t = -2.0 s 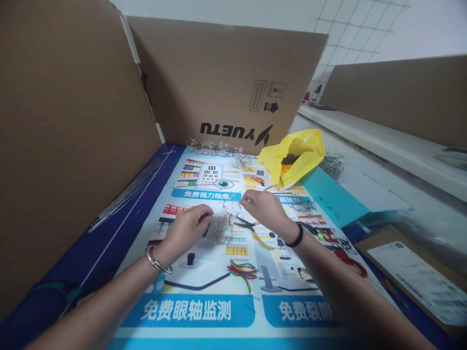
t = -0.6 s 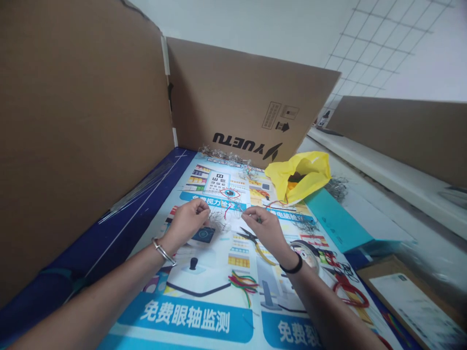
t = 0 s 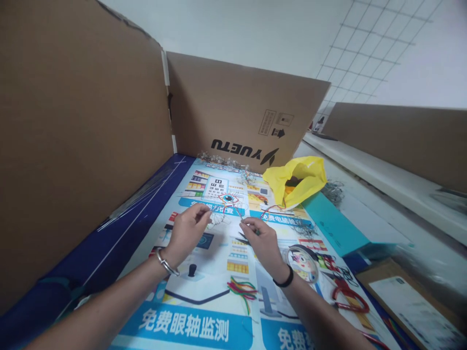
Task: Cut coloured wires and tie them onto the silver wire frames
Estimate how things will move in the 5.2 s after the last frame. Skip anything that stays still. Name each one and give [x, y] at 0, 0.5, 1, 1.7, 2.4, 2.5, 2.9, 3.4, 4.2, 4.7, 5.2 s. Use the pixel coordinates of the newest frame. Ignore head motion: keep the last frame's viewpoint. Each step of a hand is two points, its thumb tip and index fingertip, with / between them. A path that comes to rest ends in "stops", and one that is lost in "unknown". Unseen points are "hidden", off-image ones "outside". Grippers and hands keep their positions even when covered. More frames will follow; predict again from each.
tangled bunch of silver wire frames: [221, 217] [224, 226] [226, 225] [232, 232] [232, 235] stops
left hand: [211, 213]/[211, 214] [216, 215]/[214, 216] [216, 219]/[214, 219] [223, 227]/[220, 227] [226, 231]/[221, 232] stops
right hand: [243, 224]/[242, 225] [238, 237]/[232, 233] [241, 241]/[235, 238] [246, 226]/[246, 232] [246, 229]/[248, 236] [246, 229]/[248, 236] [246, 230]/[247, 236] [246, 230]/[247, 236] [247, 229]/[248, 235] [247, 229]/[246, 233] [253, 228]/[252, 228]

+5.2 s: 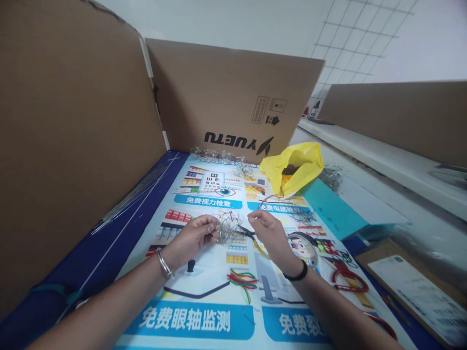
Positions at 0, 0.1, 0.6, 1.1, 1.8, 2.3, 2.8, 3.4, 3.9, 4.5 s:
right hand: [249, 219]/[249, 220] [246, 230]/[244, 223] [240, 242]/[233, 241] [249, 235]/[243, 234] [259, 218]/[256, 217] [259, 213]/[258, 214] [260, 213]/[257, 216] [255, 224]/[252, 223] [246, 239]/[241, 240] [246, 241]/[241, 243]

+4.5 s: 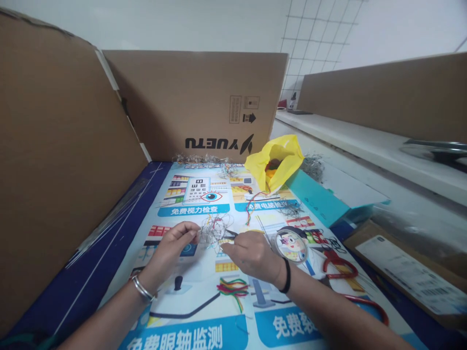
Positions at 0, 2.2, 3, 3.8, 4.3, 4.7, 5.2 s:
tangled bunch of silver wire frames: [213, 231] [212, 245] [214, 246] [214, 248] [214, 246] stops
left hand: [196, 231]/[198, 230] [202, 241]/[205, 241] [206, 243]/[207, 245] [204, 242]/[207, 245] [203, 242]/[205, 243] [203, 242]/[206, 243] [202, 238]/[203, 238]
right hand: [230, 248]/[226, 251] [247, 211]/[243, 213] [238, 223]/[235, 215] [238, 221]/[238, 221] [239, 219]/[235, 222] [233, 225]/[233, 224] [234, 223]/[237, 225]

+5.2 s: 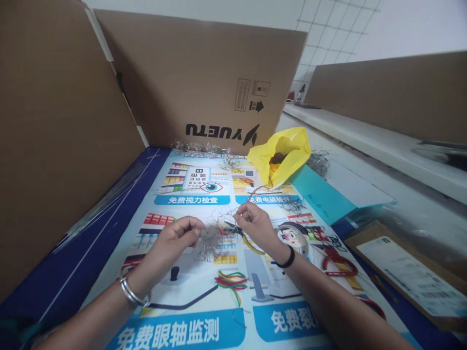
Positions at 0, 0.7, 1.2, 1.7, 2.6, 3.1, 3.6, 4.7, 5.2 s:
tangled bunch of silver wire frames: [212, 236] [210, 232] [211, 235] [211, 237] [213, 239] [214, 239] [213, 236] [223, 211] [225, 211]
left hand: [202, 230]/[203, 229] [199, 225]/[198, 225] [203, 231]/[199, 233] [204, 231]/[200, 241] [204, 237]/[206, 246] [205, 239]/[206, 248] [203, 232]/[202, 242] [223, 218]/[228, 223] [226, 217]/[226, 228]
right hand: [236, 216]/[239, 217] [237, 214]/[240, 216] [239, 214]/[242, 216] [240, 217]/[240, 218] [236, 224]/[237, 227] [236, 224]/[236, 227] [234, 224]/[233, 223] [231, 220]/[224, 217] [232, 221]/[224, 222]

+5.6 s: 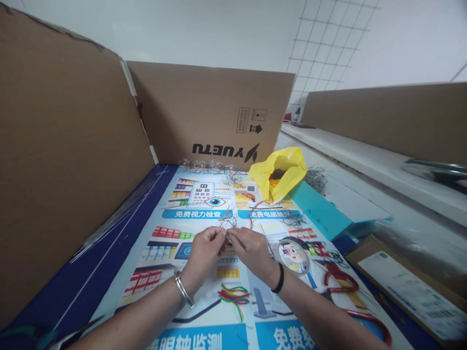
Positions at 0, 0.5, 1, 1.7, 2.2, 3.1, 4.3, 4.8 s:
tangled bunch of silver wire frames: [227, 225] [232, 229] [228, 231] [218, 232] [216, 230] [219, 232] [228, 229] [239, 229]
left hand: [227, 232]/[226, 245] [226, 232]/[226, 242] [218, 229]/[217, 238] [207, 222]/[209, 227] [203, 220]/[205, 224] [206, 223]/[210, 217] [211, 230]/[220, 229] [229, 223]/[245, 217]
right hand: [233, 236]/[226, 235] [247, 220]/[245, 222] [248, 220]/[247, 223] [250, 222]/[249, 225] [250, 222]/[249, 226] stops

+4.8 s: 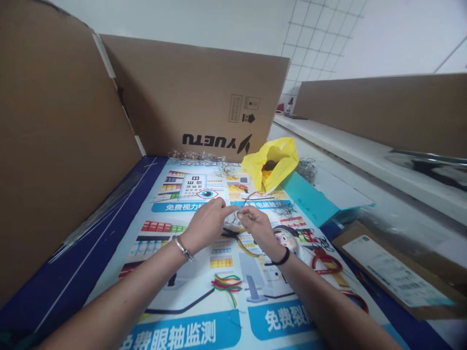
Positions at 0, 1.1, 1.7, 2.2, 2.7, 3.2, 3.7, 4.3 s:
tangled bunch of silver wire frames: [231, 220] [228, 218] [229, 217] [231, 218] [230, 218] [229, 218] [220, 220] [217, 218]
left hand: [221, 214]/[237, 208] [218, 224]/[217, 227] [214, 220]/[220, 221] [219, 224]/[221, 226] [232, 237]/[230, 238] [231, 235]/[229, 238] [239, 228]/[237, 221] [236, 219]/[231, 209]

